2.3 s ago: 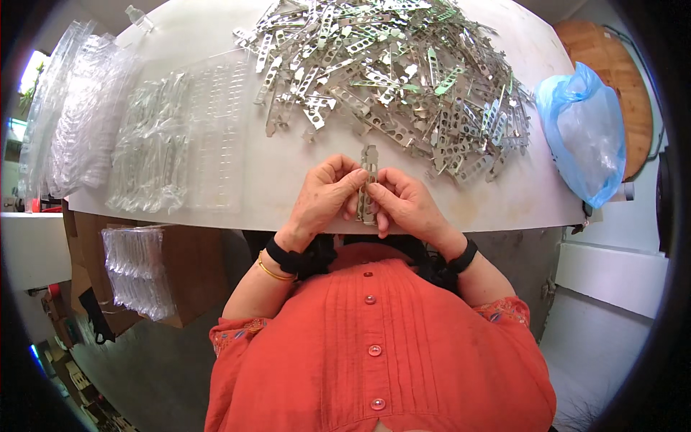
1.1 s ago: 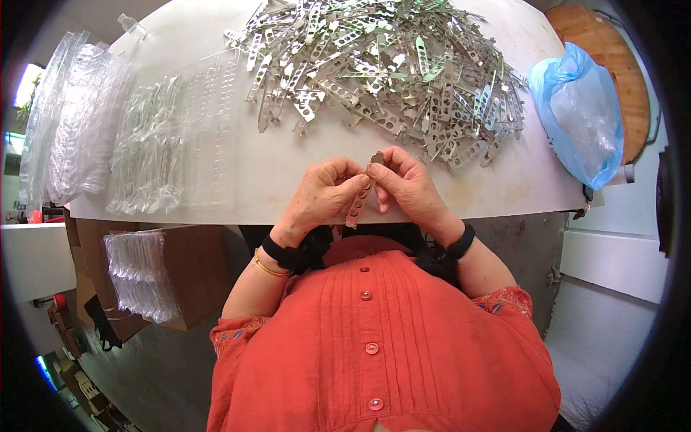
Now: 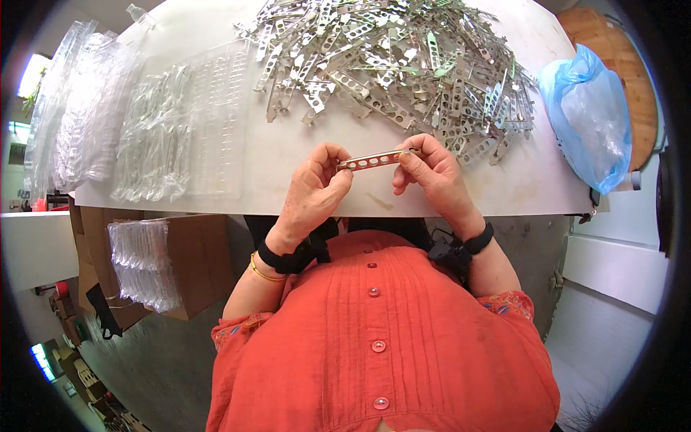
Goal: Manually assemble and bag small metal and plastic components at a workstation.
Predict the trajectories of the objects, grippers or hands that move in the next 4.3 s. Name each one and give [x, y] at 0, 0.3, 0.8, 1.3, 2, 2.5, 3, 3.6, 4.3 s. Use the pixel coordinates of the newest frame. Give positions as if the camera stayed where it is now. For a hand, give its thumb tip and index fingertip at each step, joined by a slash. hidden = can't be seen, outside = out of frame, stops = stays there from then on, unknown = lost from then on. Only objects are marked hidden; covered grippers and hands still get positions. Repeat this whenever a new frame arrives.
perforated metal bracket: [376, 161] [377, 162] [378, 167] [371, 169] [388, 178] [391, 176] [393, 174] [392, 171] [387, 172]
left hand: [353, 172]/[351, 160] [356, 172]/[352, 170] [349, 170]/[348, 164] [347, 173]/[346, 170] [370, 181]/[377, 164] [380, 183]/[383, 182] [379, 181]/[382, 178] [378, 177]/[378, 176] [372, 179]/[374, 177]
right hand: [406, 154]/[402, 153] [404, 158]/[401, 156] [404, 170]/[406, 163] [394, 175]/[399, 169] [406, 185]/[414, 182] [455, 183]/[467, 172] unknown

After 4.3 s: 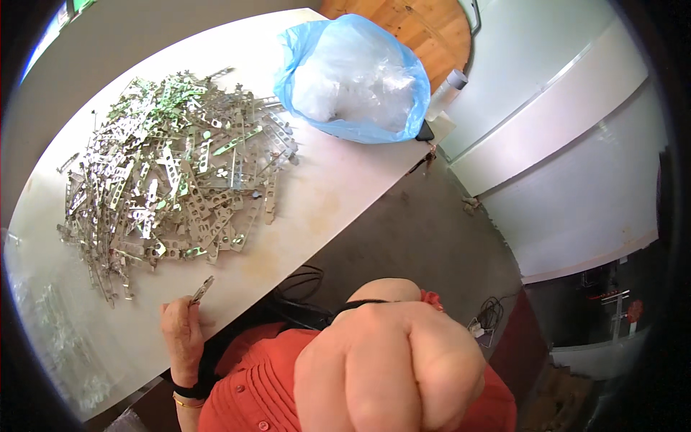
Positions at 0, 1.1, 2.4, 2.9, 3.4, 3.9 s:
right hand: outside/[430, 428] [331, 83]/[337, 89] [346, 82]/[351, 59] [358, 84]/[361, 82] [374, 99]/[385, 92] [370, 92]/[379, 81]

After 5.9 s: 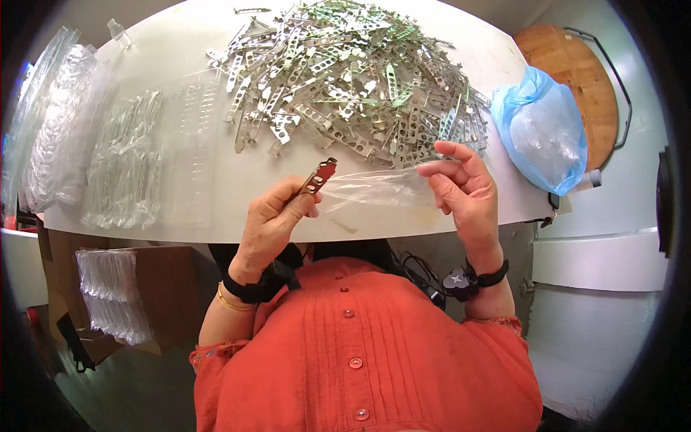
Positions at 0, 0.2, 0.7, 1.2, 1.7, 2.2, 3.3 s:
perforated metal bracket: [314, 184] [302, 178] [300, 178] [298, 184] [281, 178] [347, 214] [359, 215]
clear plastic sleeve: [376, 187] [369, 185] [357, 185] [356, 181] [351, 185] [384, 245] [420, 137]
left hand: [311, 197]/[319, 199] [300, 192]/[309, 197] [298, 190]/[306, 193] [295, 195]/[306, 198] [277, 191]/[286, 192] [326, 216]/[329, 215] [350, 227]/[354, 235]
right hand: [436, 177]/[437, 149] [436, 173]/[434, 141] [417, 182]/[421, 151] [421, 176]/[424, 154] [439, 172]/[439, 156] [379, 228]/[376, 212] [438, 125]/[432, 121]

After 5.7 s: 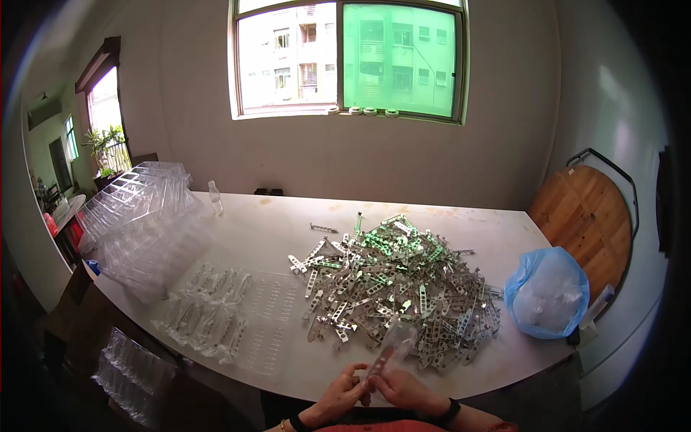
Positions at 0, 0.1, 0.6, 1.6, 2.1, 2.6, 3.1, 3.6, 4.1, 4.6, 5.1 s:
perforated metal bracket: [378, 367] [371, 369] [375, 370] [387, 380] [395, 383] [394, 385] [393, 391] [396, 387] [397, 381] stops
clear plastic sleeve: [389, 351] [381, 358] [378, 368] [386, 382] [391, 386] [389, 388] [389, 394] [392, 388] [392, 384] [392, 383] [387, 380]
left hand: [369, 381]/[368, 369] [368, 383]/[369, 371] [364, 385]/[366, 384] [369, 393]/[378, 389] [377, 391]/[381, 385] [368, 391]/[373, 383] [376, 392]/[380, 389] [367, 389]/[371, 386] [365, 384]/[365, 386] [373, 396]/[373, 403] [363, 385]/[366, 386]
right hand: [371, 382]/[370, 382] [369, 388]/[369, 388] [385, 378]/[386, 378] [398, 375]/[398, 371] [401, 379]/[404, 380] [404, 378]/[407, 379] [400, 386]/[402, 387] [405, 379]/[406, 381] [407, 373]/[407, 376] stops

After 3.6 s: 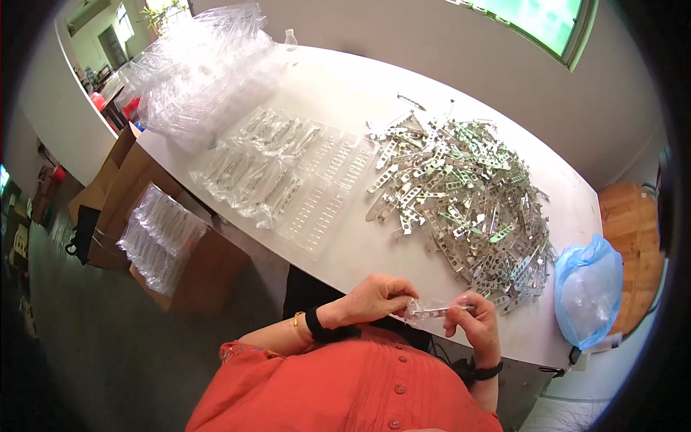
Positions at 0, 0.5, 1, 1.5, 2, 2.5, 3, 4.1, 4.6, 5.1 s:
perforated metal bracket: [441, 312] [443, 306] [442, 304] [440, 301] [446, 298] [443, 299] [442, 295] [434, 299] stops
clear plastic sleeve: [435, 312] [437, 306] [436, 305] [435, 301] [439, 296] [434, 296] [435, 291] [434, 299] stops
left hand: [411, 302]/[416, 300] [410, 295]/[409, 297] [412, 313]/[406, 319] [409, 296]/[411, 298] [406, 291]/[405, 288] [393, 274]/[393, 271] [403, 284]/[404, 277] [421, 303]/[424, 296] [421, 302]/[421, 299] [415, 307]/[414, 302]
right hand: [454, 308]/[452, 310] [457, 302]/[455, 304] [456, 301]/[454, 302] [459, 300]/[457, 303] [464, 298]/[459, 299] [462, 298]/[457, 299] [461, 295]/[456, 297] [444, 301]/[441, 298] [443, 306]/[441, 297] [441, 307]/[441, 297]

